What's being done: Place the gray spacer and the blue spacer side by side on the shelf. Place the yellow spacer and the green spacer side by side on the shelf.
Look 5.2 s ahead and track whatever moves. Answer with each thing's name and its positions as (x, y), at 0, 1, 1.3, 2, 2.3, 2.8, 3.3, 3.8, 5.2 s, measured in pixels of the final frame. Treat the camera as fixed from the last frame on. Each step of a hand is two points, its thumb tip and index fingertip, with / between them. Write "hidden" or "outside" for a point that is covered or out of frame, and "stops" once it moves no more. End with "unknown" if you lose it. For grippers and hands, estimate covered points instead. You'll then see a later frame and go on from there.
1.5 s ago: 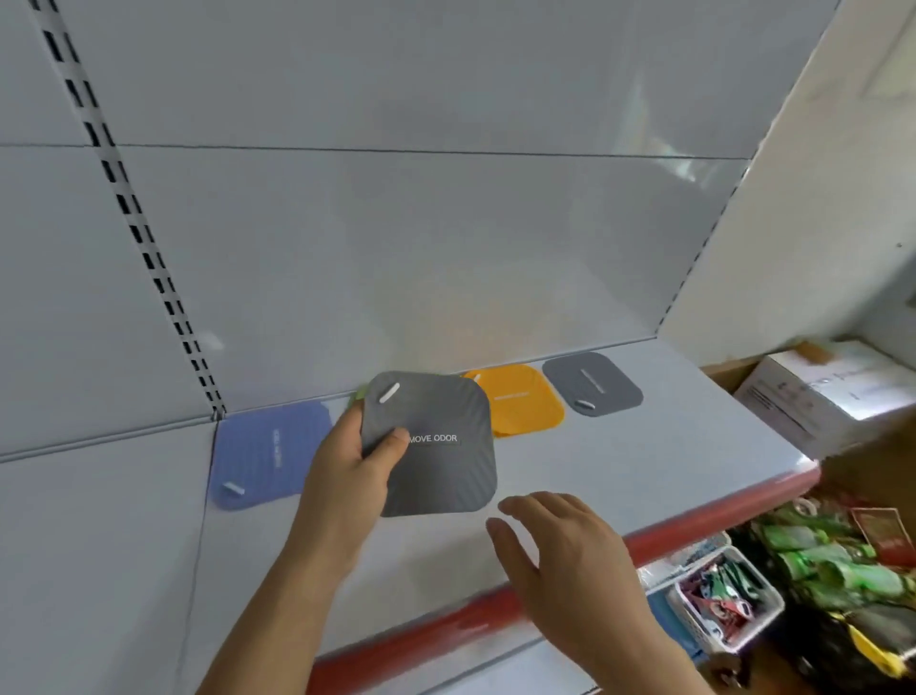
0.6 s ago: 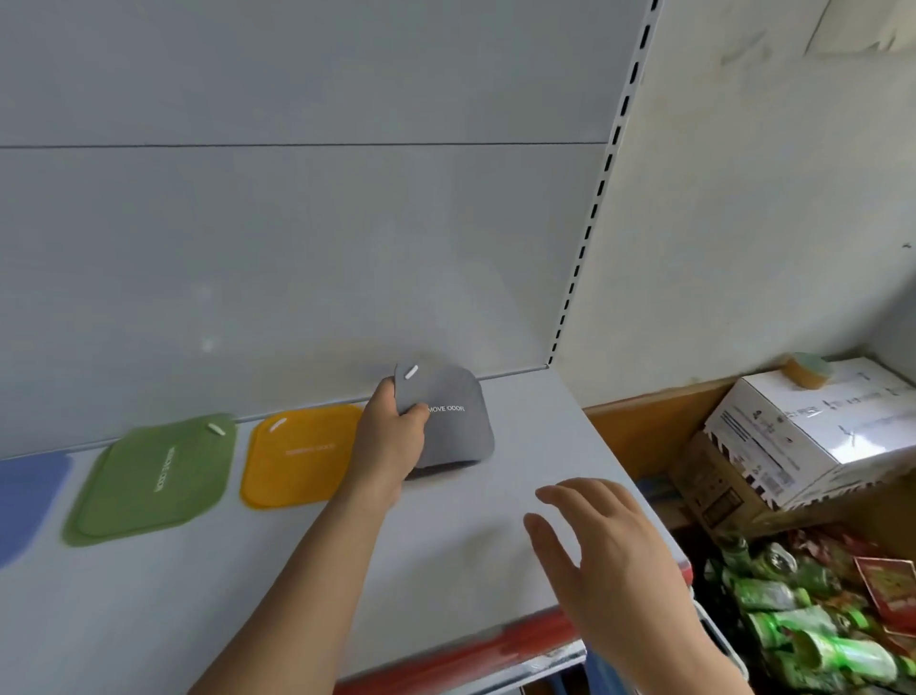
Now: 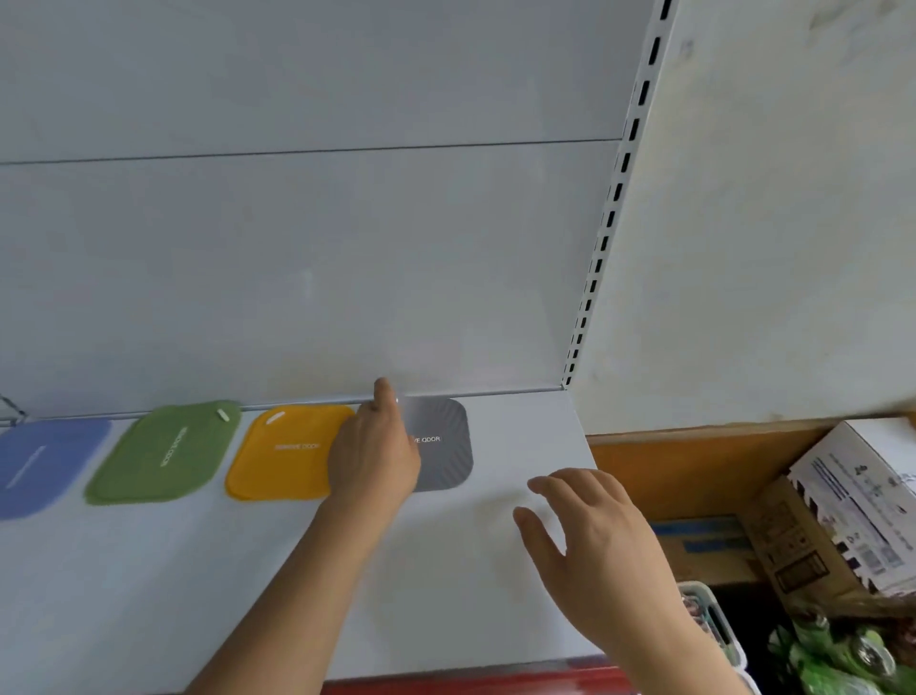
gray square spacer: (429, 443) (411, 444) stops
left hand: (399, 435)/(380, 388) outside outside outside outside outside outside outside outside
right hand: (521, 515)/(530, 499) outside outside outside outside outside outside outside outside

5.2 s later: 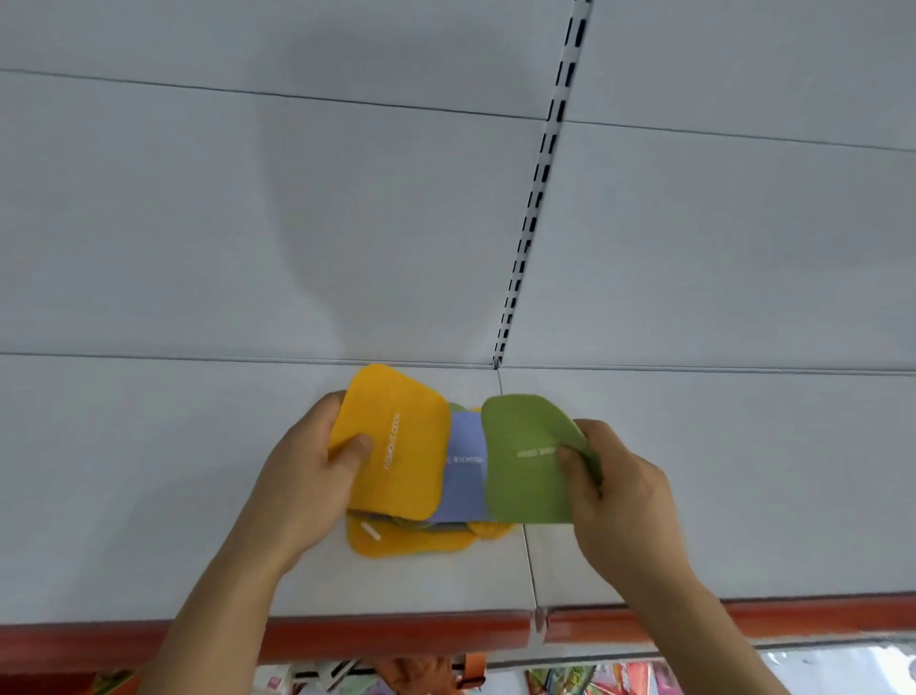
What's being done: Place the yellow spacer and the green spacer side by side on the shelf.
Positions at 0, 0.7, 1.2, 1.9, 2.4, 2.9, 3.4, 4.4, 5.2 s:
yellow square spacer: (391, 441) (809, 505) outside outside outside outside outside outside outside
green square spacer: (537, 459) outside outside outside outside outside outside outside outside
left hand: (370, 432)/(376, 399) (787, 486)/(794, 452) outside outside outside outside outside outside outside
right hand: (576, 459)/(564, 456) outside outside outside outside outside outside outside outside

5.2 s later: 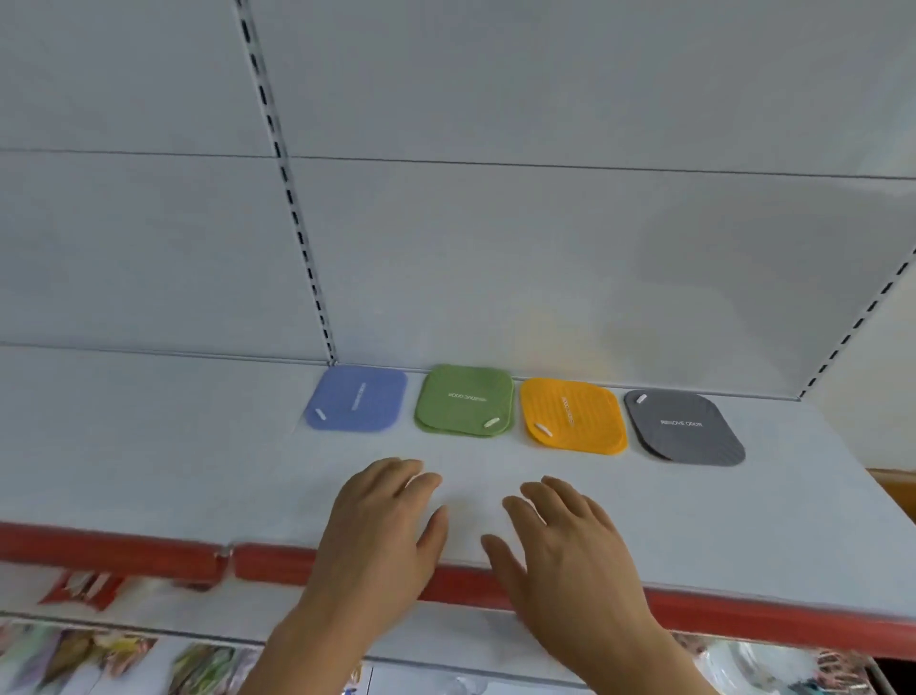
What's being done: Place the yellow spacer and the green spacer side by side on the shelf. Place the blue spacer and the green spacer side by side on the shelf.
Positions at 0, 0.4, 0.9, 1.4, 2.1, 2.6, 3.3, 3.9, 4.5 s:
left hand: (437, 528)/(431, 496) (71, 658)/(90, 622) outside outside outside outside outside outside outside
right hand: (496, 544)/(518, 529) (163, 661)/(227, 620) outside outside outside outside outside outside outside

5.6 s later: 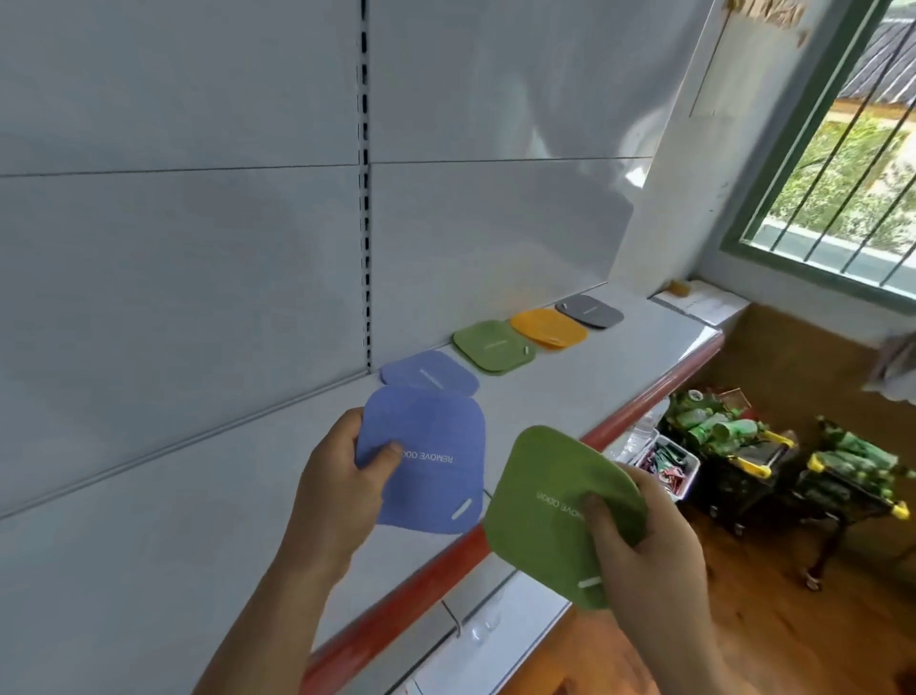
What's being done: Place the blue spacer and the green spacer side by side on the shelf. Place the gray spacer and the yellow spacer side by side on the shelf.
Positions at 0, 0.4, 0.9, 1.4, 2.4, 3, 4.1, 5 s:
blue square spacer: (422, 459) (430, 397) (432, 381) (429, 388) (429, 380) stops
green square spacer: (561, 513) (575, 410) (562, 341) (504, 336) (494, 343) stops
left hand: (392, 446)/(398, 423) (409, 387)/(411, 368) (415, 380)/(405, 370) (417, 394)/(393, 381) (428, 451)/(404, 454) outside unknown
right hand: (591, 506)/(596, 478) (588, 417)/(588, 396) (564, 349)/(559, 333) (507, 339)/(501, 311) (488, 436)/(486, 434) outside unknown

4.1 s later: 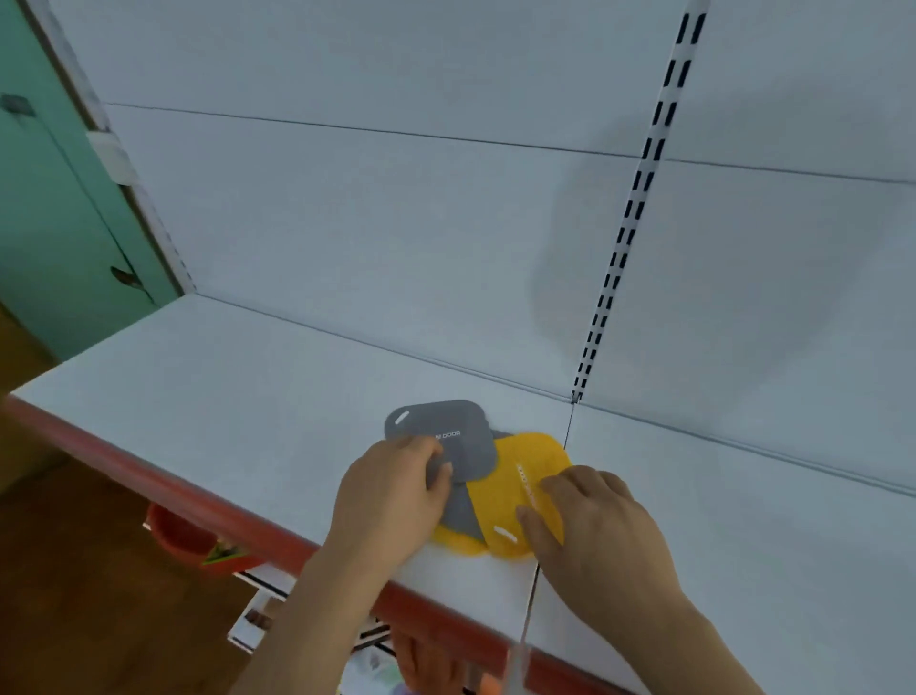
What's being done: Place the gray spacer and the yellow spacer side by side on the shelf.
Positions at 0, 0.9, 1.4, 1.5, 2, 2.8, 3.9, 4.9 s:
gray square spacer: (442, 438) (453, 436) (413, 431) (414, 431) (414, 416) (444, 432) outside outside
yellow square spacer: (518, 490) (524, 494) (508, 485) (508, 482) (496, 485) (535, 468) hidden hidden
left hand: (446, 462)/(437, 458) (450, 432)/(429, 406) (388, 410)/(383, 398) (386, 412)/(394, 392) (380, 390)/(390, 381) (410, 405)/(420, 400) outside outside
right hand: (527, 513)/(546, 514) (518, 500)/(584, 479) (552, 502)/(556, 482) (554, 501)/(545, 488) (544, 495)/(522, 468) (577, 477)/(561, 458) unknown

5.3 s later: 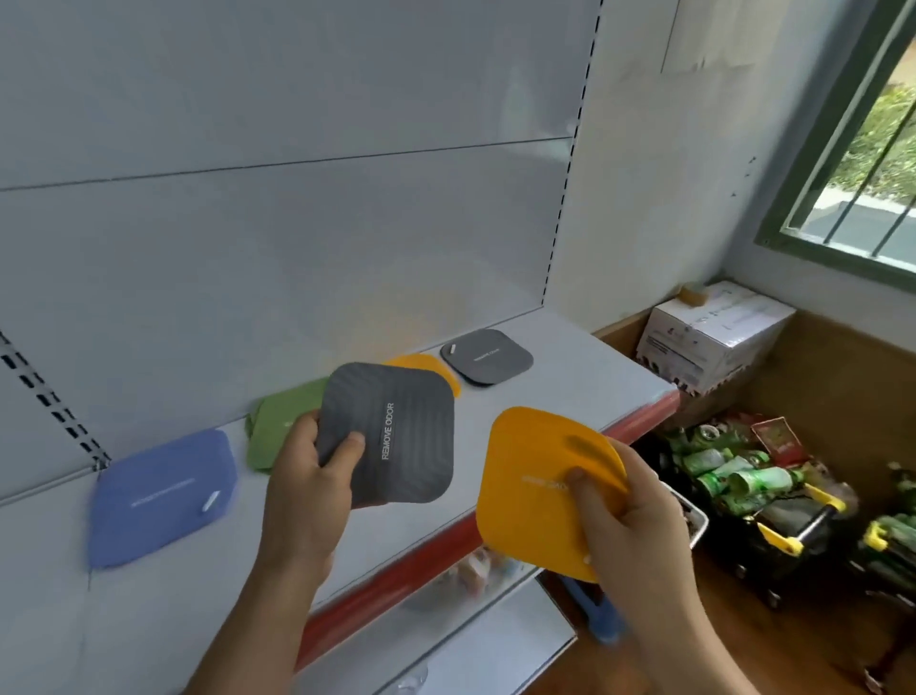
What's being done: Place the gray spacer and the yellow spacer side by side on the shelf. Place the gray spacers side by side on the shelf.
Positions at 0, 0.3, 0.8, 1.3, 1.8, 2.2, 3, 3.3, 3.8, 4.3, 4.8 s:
gray square spacer: (386, 433) (354, 420) (315, 404) (368, 377) (466, 372) (466, 375) (473, 351) (473, 351) hidden hidden hidden
yellow square spacer: (550, 490) (526, 419) (413, 375) (423, 381) (423, 381) (423, 381) (423, 381) (423, 381) hidden hidden hidden
left hand: (359, 433)/(360, 419) (340, 418)/(341, 399) (303, 396)/(297, 387) (375, 361)/(367, 354) (467, 353)/(463, 346) (471, 359)/(434, 335) (348, 556)/(320, 555) outside unknown
right hand: (576, 470)/(575, 441) (543, 404)/(535, 384) (427, 363)/(422, 341) (451, 366)/(448, 335) (547, 365)/(542, 344) (549, 366)/(538, 355) (419, 524)/(413, 501) outside outside unknown

